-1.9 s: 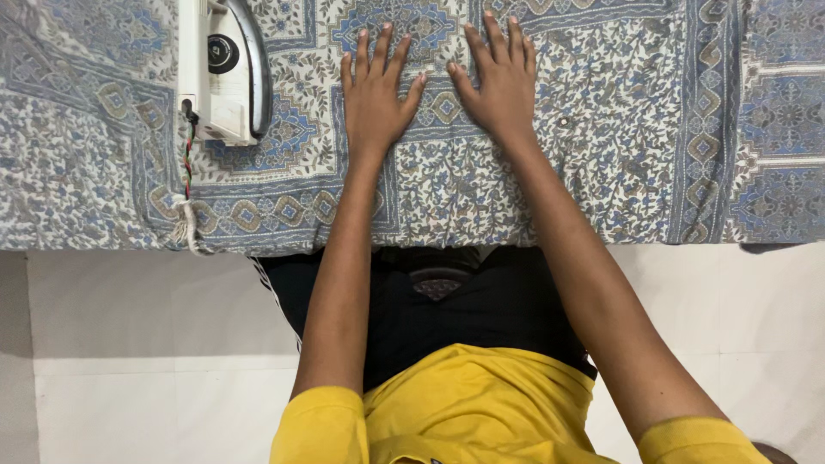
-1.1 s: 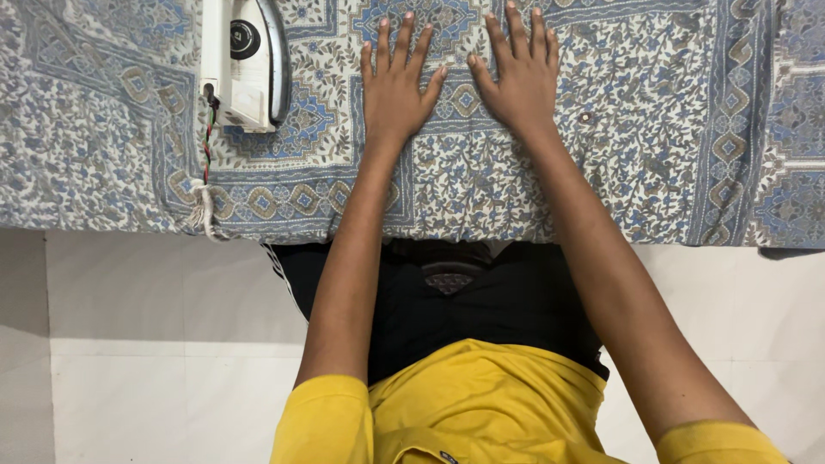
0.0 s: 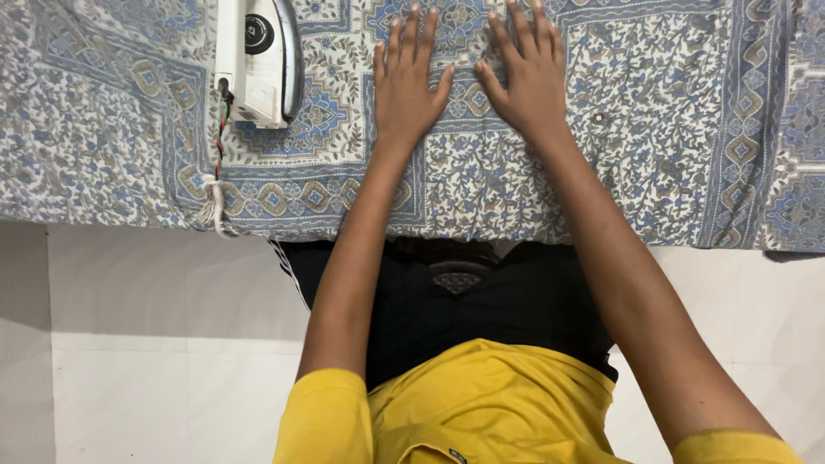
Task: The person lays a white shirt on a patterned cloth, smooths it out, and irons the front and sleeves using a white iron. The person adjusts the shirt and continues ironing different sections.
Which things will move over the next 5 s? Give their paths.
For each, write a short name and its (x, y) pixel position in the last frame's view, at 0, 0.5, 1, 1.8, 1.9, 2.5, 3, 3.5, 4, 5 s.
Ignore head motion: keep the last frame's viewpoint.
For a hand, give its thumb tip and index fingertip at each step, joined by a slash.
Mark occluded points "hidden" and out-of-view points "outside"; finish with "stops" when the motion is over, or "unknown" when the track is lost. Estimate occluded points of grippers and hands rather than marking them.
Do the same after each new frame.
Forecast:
left hand: (449, 69)/(431, 13) (368, 32)/outside (318, 45)/(282, 7) (268, 47)/(239, 11) (281, 19)/outside outside outside outside outside outside
right hand: (479, 63)/(492, 16) (479, 66)/(487, 26) (468, 72)/(481, 24) (369, 45)/(374, 1) (367, 47)/(371, 2) (362, 47)/(369, 3) (366, 47)/(377, 10) outside (340, 36)/(341, 31) (373, 104)/(373, 97)

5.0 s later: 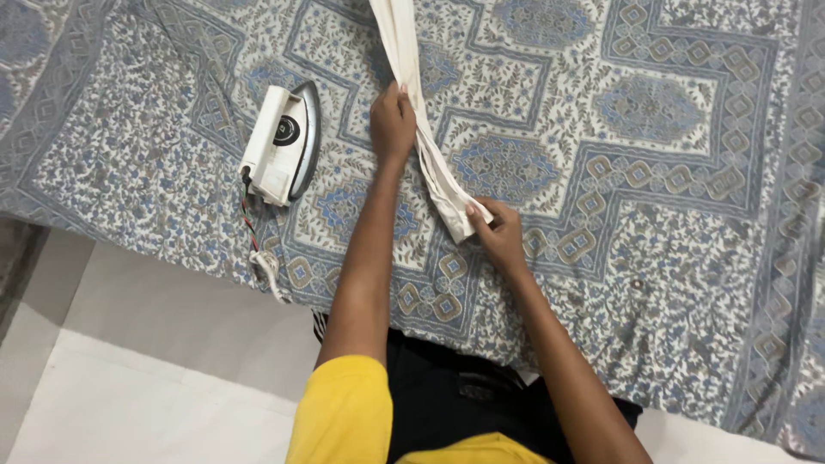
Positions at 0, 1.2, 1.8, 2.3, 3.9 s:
white button-up shirt: (410, 90) (519, 161) (613, 192) (674, 192) (625, 191)
left hand: (402, 92)/(403, 90) (532, 252)/(529, 240) (508, 205)/(498, 170) (489, 128)/(479, 72) unknown
right hand: (470, 211)/(468, 204) (530, 192)/(517, 178) (635, 193)/(604, 165) (738, 246)/(710, 211) (709, 253)/(679, 223)

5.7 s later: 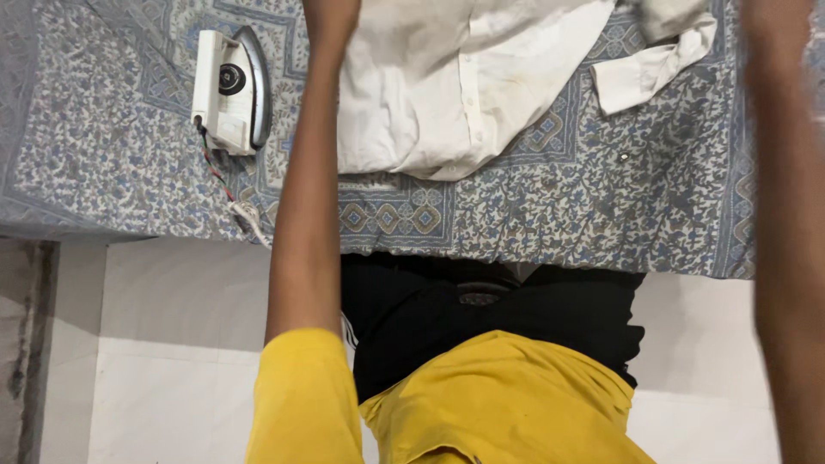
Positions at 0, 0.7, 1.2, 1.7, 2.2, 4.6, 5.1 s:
white button-up shirt: (470, 71) (443, 98) (472, 117) (472, 131) (478, 152) (474, 192) (474, 192)
left hand: outside (363, 144)/(353, 138) (378, 170)/(385, 148) (350, 169)/(355, 136) (355, 184)/(346, 158) unknown
right hand: outside (494, 140)/(509, 116) (550, 151)/(524, 146) (572, 149)/(531, 135) (571, 201)/(570, 181) unknown

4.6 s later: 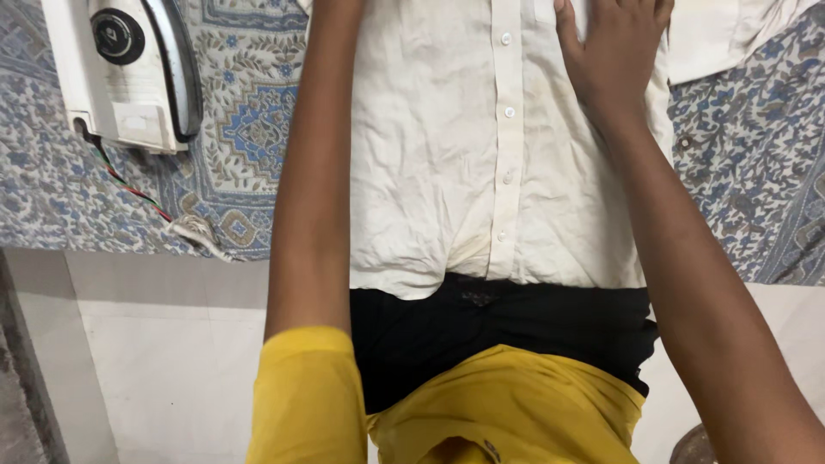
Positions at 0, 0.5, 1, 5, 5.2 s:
white button-up shirt: (496, 122) (496, 122) (507, 102) (507, 114) (507, 114)

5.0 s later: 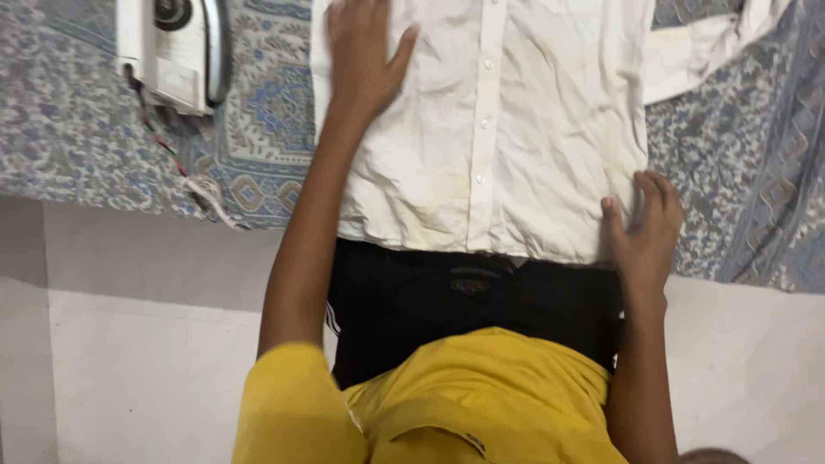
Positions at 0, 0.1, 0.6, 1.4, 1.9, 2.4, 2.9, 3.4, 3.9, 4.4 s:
white iron: (173, 36) (173, 36) (173, 36) (173, 36) (209, 64) (246, 92) (284, 121) (472, 182) (470, 179) (453, 143)
white button-up shirt: (490, 110) (490, 110) (484, 147) (429, 175) stops
left hand: (402, 51)/(372, 5) (373, 122)/(328, 73) (331, 219)/(325, 203) (434, 264)/(420, 205) (305, 201)/(281, 176) unknown
right hand: (606, 199)/(639, 171) (614, 204)/(649, 176) (641, 232)/(649, 224) (537, 234)/(558, 198) (477, 230)/(472, 213) (445, 183)/(445, 164) (448, 184)/(449, 167) (464, 251)/(461, 170) (437, 281)/(466, 196) (432, 216)/(423, 173)

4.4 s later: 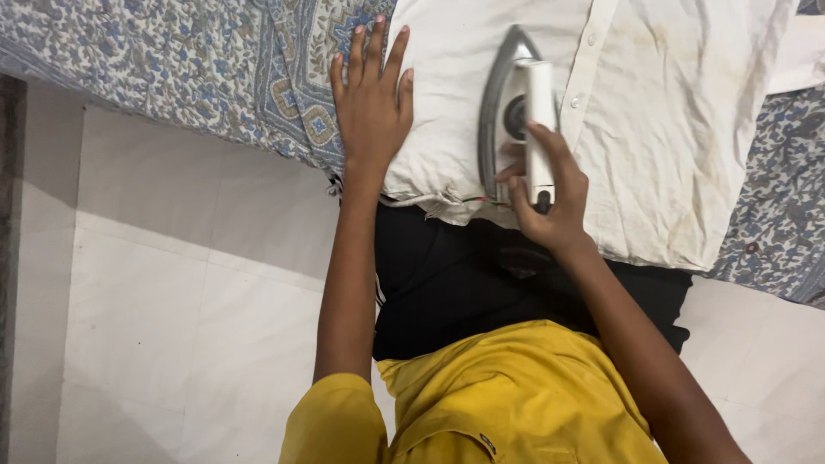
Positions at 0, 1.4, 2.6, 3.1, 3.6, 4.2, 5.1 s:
white iron: (521, 122) (453, 110) outside (507, 5) outside outside outside
left hand: (407, 72)/(402, 30) (408, 70)/(404, 30) (413, 66)/(403, 24) (416, 171)/(408, 157) (455, 51)/(456, 29) outside outside
right hand: (516, 177)/(527, 126) (474, 159)/(469, 111) (527, 40)/outside (514, 37)/outside (572, 9)/outside outside outside

